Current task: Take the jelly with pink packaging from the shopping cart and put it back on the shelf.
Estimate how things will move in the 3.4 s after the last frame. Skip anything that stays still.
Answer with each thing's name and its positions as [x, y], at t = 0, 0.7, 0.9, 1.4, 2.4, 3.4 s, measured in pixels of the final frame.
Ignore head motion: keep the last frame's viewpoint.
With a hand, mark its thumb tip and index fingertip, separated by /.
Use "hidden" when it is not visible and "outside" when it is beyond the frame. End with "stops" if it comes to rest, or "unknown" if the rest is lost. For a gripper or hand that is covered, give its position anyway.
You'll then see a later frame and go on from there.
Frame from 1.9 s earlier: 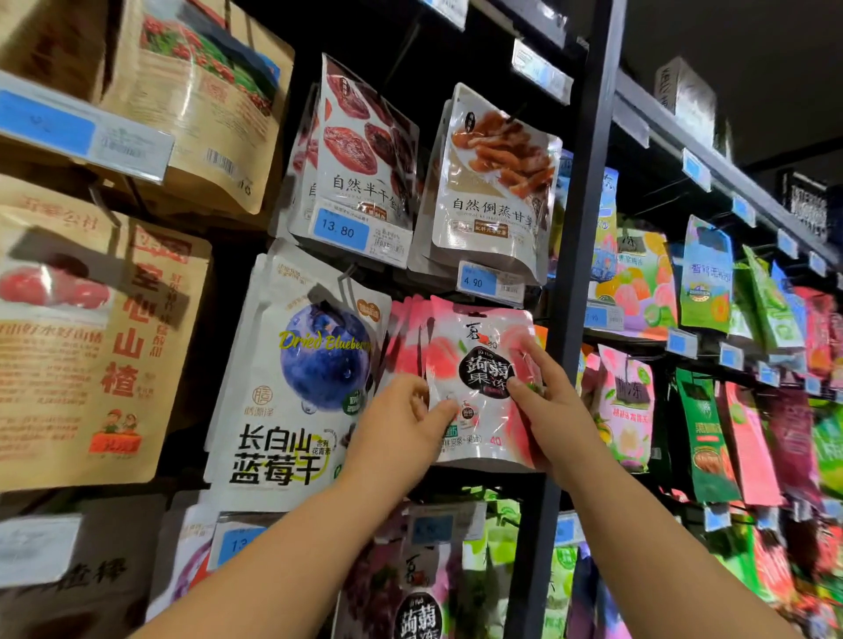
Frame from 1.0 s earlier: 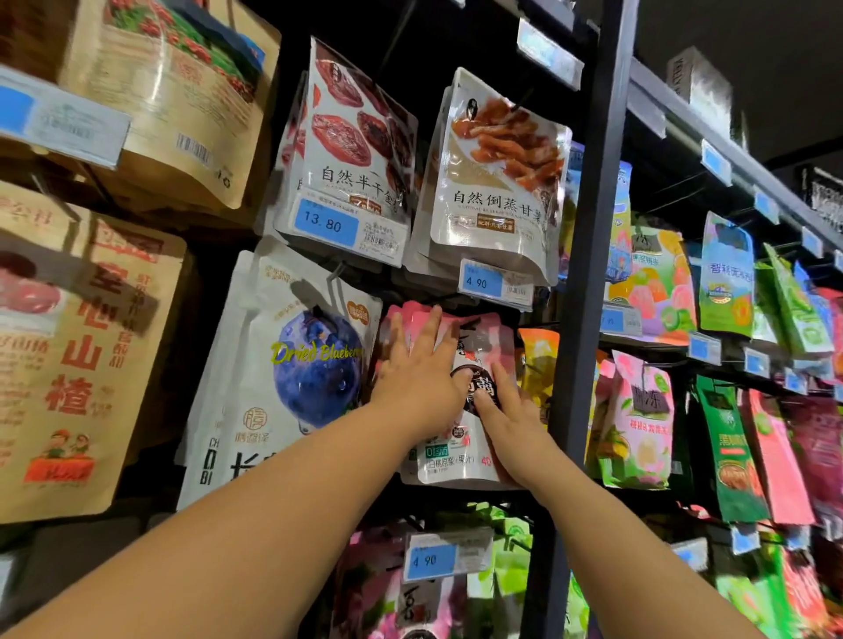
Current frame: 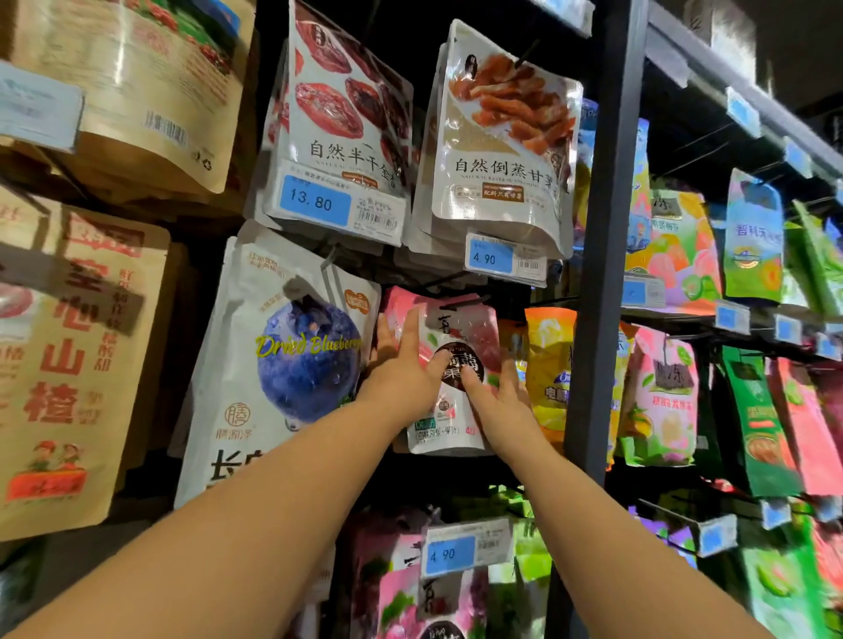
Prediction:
left hand: [446, 351]/[414, 303] [460, 371]/[414, 319] [459, 372]/[411, 320] [466, 427]/[422, 366] unknown
right hand: [463, 365]/[506, 350] [475, 374]/[514, 371] [475, 369]/[513, 373] [487, 401]/[504, 389] unknown

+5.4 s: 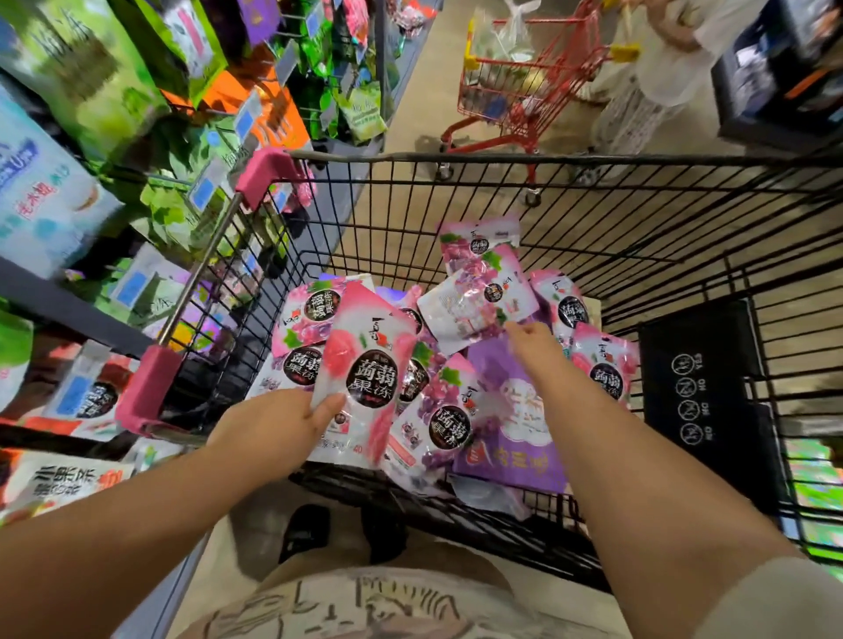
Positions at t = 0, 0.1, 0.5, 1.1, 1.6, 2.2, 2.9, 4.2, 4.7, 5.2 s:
pink peach jelly pouch: [365, 379] [366, 378] [373, 373] [374, 368] [372, 361] [364, 344] outside hidden hidden hidden
pink peach jelly pouch: [603, 369] [603, 369] [605, 373] [575, 358] [557, 357] [547, 304] [94, 14] hidden hidden hidden
left hand: [346, 392]/[304, 428] [343, 391]/[303, 424] [343, 388]/[301, 426] [346, 379]/[305, 417] [351, 375]/[307, 411] [345, 361]/[313, 401] outside/[71, 228] unknown
right hand: [505, 319]/[504, 336] [545, 347]/[547, 359] [591, 409]/[603, 405] [531, 403]/[575, 385] [529, 380]/[589, 387] [522, 342]/[530, 337] [216, 165]/[293, 139] unknown

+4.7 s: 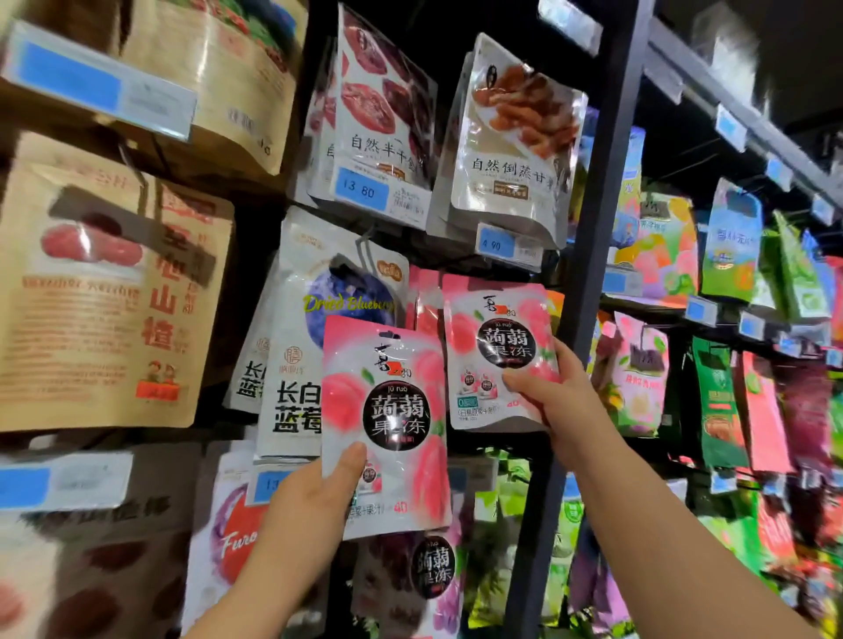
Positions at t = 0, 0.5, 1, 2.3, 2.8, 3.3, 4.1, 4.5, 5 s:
pink peach jelly pouch: [387, 424] [373, 427] [367, 426] [478, 367] [501, 347] [491, 343] [478, 345] [483, 346] [485, 351]
pink peach jelly pouch: [499, 353] [495, 344] [490, 342] [459, 271] [459, 271] hidden hidden hidden hidden
left hand: [356, 430]/[362, 481] [343, 430]/[359, 451] [335, 429]/[351, 457] [452, 375]/[463, 422] [474, 352]/[454, 347] [478, 333]/[466, 297] [456, 329]/[446, 293] [469, 367]/[443, 316] [521, 497]/[492, 446]
right hand: [497, 383]/[523, 336] [493, 376]/[528, 325] [491, 365]/[512, 321] [492, 388]/[503, 335] [513, 354]/[537, 302] [502, 350]/[514, 308] [480, 346]/[505, 309] [496, 365]/[517, 324] [543, 454]/[553, 420]

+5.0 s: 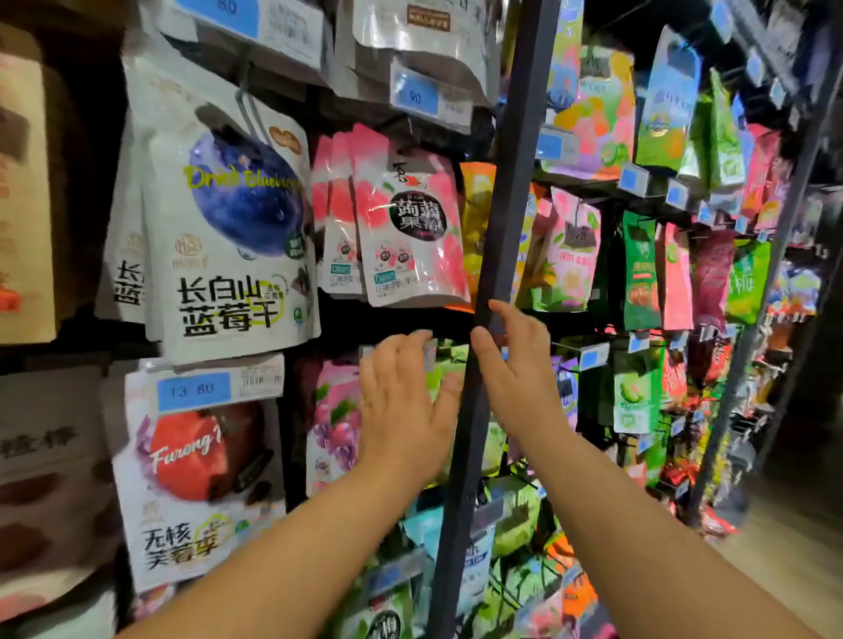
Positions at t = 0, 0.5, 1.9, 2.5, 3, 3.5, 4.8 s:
left hand: [455, 371]/[426, 330] outside outside outside outside outside outside
right hand: [477, 331]/[488, 299] outside outside outside outside outside outside

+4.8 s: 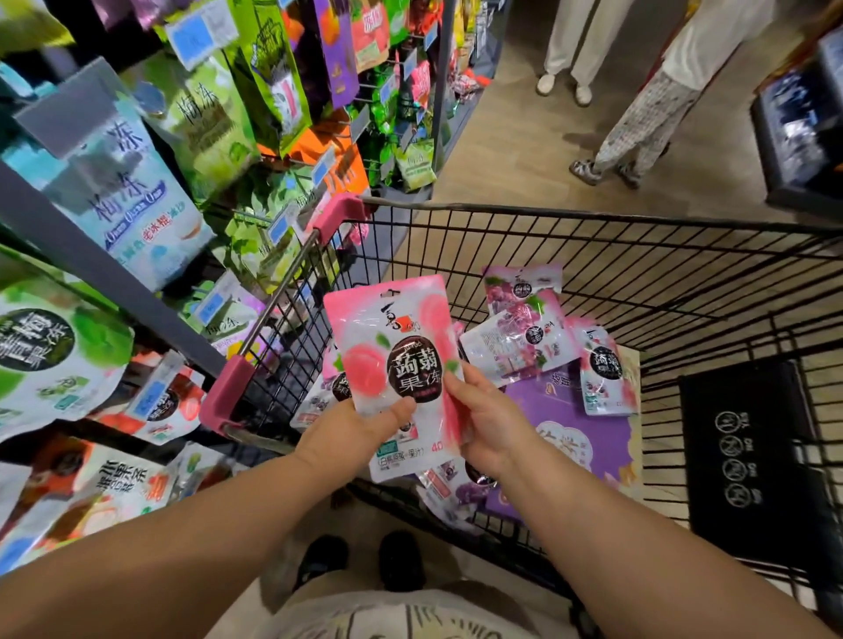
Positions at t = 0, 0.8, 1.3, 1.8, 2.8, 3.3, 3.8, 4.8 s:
pink peach jelly pouch: [402, 374] [396, 422] [396, 415] [397, 411] [396, 397] [393, 389] [199, 274] hidden
pink peach jelly pouch: [603, 366] [616, 398] [612, 396] [593, 446] [585, 433] [616, 375] [407, 217] hidden
left hand: [423, 404]/[409, 420] [394, 436]/[357, 476] [394, 425]/[357, 469] [394, 423]/[354, 466] [394, 409]/[355, 446] [393, 402]/[357, 442] [181, 305]/[181, 351] unknown
right hand: [438, 377]/[426, 360] [592, 425]/[584, 439] [598, 434]/[600, 439] [577, 471]/[591, 513] [558, 466]/[589, 478] [574, 414]/[604, 411] [407, 295]/[449, 244] unknown

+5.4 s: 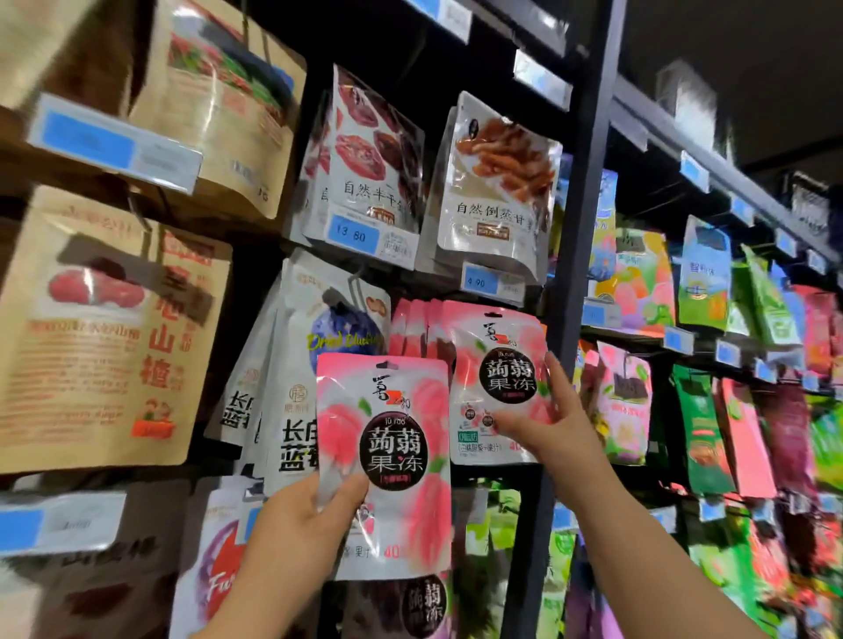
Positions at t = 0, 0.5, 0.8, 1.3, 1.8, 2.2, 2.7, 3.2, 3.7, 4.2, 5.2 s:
pink peach jelly pouch: [387, 461] [374, 450] [370, 433] [395, 395] [475, 368] [497, 371] [498, 376] [495, 375] [493, 378] [488, 385] [442, 377]
pink peach jelly pouch: [499, 383] [490, 374] [479, 371] [484, 371] hidden hidden hidden hidden hidden hidden hidden
left hand: [361, 462]/[358, 507] [349, 447]/[356, 480] [343, 430]/[344, 481] [369, 397]/[378, 432] [461, 362]/[458, 391] [465, 357]/[455, 387] [480, 324]/[467, 299] [472, 318]/[466, 296] [461, 326]/[452, 301] [473, 347]/[451, 309] [434, 348]/[409, 317]
right hand: [489, 426]/[536, 348] [491, 400]/[516, 341] [480, 397]/[497, 341] [480, 380]/[499, 351] [493, 357]/[491, 345] [501, 367]/[517, 331] [502, 366]/[511, 320] [499, 359]/[505, 325] [495, 361]/[497, 331] [467, 379]/[493, 336] [433, 387]/[463, 345]

